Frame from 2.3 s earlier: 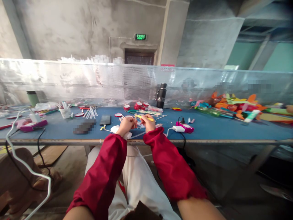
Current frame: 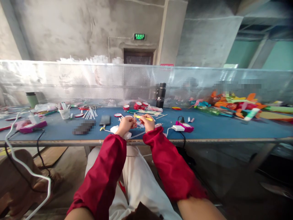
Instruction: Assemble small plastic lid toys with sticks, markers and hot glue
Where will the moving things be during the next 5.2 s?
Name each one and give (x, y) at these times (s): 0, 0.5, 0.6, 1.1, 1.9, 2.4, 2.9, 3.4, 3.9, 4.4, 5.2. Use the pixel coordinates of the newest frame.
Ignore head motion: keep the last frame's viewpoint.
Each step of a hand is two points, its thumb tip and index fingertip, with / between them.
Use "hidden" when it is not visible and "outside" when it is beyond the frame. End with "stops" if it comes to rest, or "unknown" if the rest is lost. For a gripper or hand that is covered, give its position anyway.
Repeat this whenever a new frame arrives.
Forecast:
yellow marker: (145, 118) (145, 118) (145, 118) (145, 118) (145, 117) (145, 118) (142, 119) (143, 118) (144, 115) (146, 120) (152, 118)
left hand: (137, 122)/(136, 123) (136, 122)/(136, 123) (136, 122)/(136, 123) (136, 122)/(136, 122) (136, 122)/(136, 122) (136, 118)/(135, 120) (135, 116)/(134, 121) (135, 117)/(136, 119) (135, 116)/(135, 120) (134, 116)/(134, 118) (135, 120)/(136, 122)
right hand: (141, 116)/(142, 118) (141, 115)/(142, 118) (140, 115)/(142, 118) (141, 115)/(142, 118) (141, 115)/(142, 118) (138, 117)/(139, 115) (133, 124)/(136, 115) (136, 121)/(137, 114) (142, 118)/(138, 112) (144, 124)/(143, 113) (150, 125)/(146, 119)

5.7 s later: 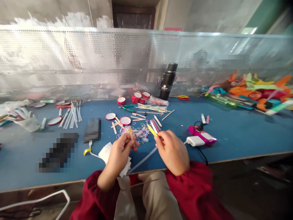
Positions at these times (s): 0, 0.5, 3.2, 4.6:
gray-blue marker: (156, 125) (156, 125) (156, 125) (160, 117)
right hand: (157, 136)/(157, 138) (152, 129)/(154, 127) (186, 147)/(182, 142) (165, 120)/(165, 118)

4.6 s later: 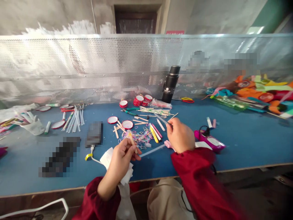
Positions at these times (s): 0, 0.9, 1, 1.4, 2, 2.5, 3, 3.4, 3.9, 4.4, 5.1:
gray-blue marker: (163, 121) (156, 133) (155, 133) (153, 142) (150, 148) (150, 149) (150, 150) (151, 149) (151, 133) (162, 125) hidden
right hand: (169, 124)/(168, 123) (165, 129)/(161, 132) (165, 129)/(162, 133) (151, 138)/(146, 138) (144, 144)/(144, 145) (144, 145)/(145, 146) (144, 144)/(145, 147) (146, 143)/(146, 146) (150, 143)/(147, 135) (167, 129)/(165, 129) (162, 132)/(163, 133)

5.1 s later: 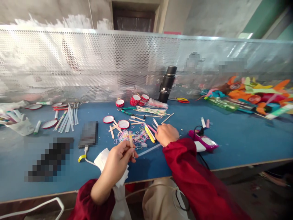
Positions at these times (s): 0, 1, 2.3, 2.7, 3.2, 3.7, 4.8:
wooden craft stick: (131, 143) (129, 140) stops
purple marker: (152, 130) (144, 131) (142, 150) stops
right hand: (158, 132)/(159, 133) (154, 127)/(145, 128) (139, 145)/(139, 147) (137, 147)/(137, 148) stops

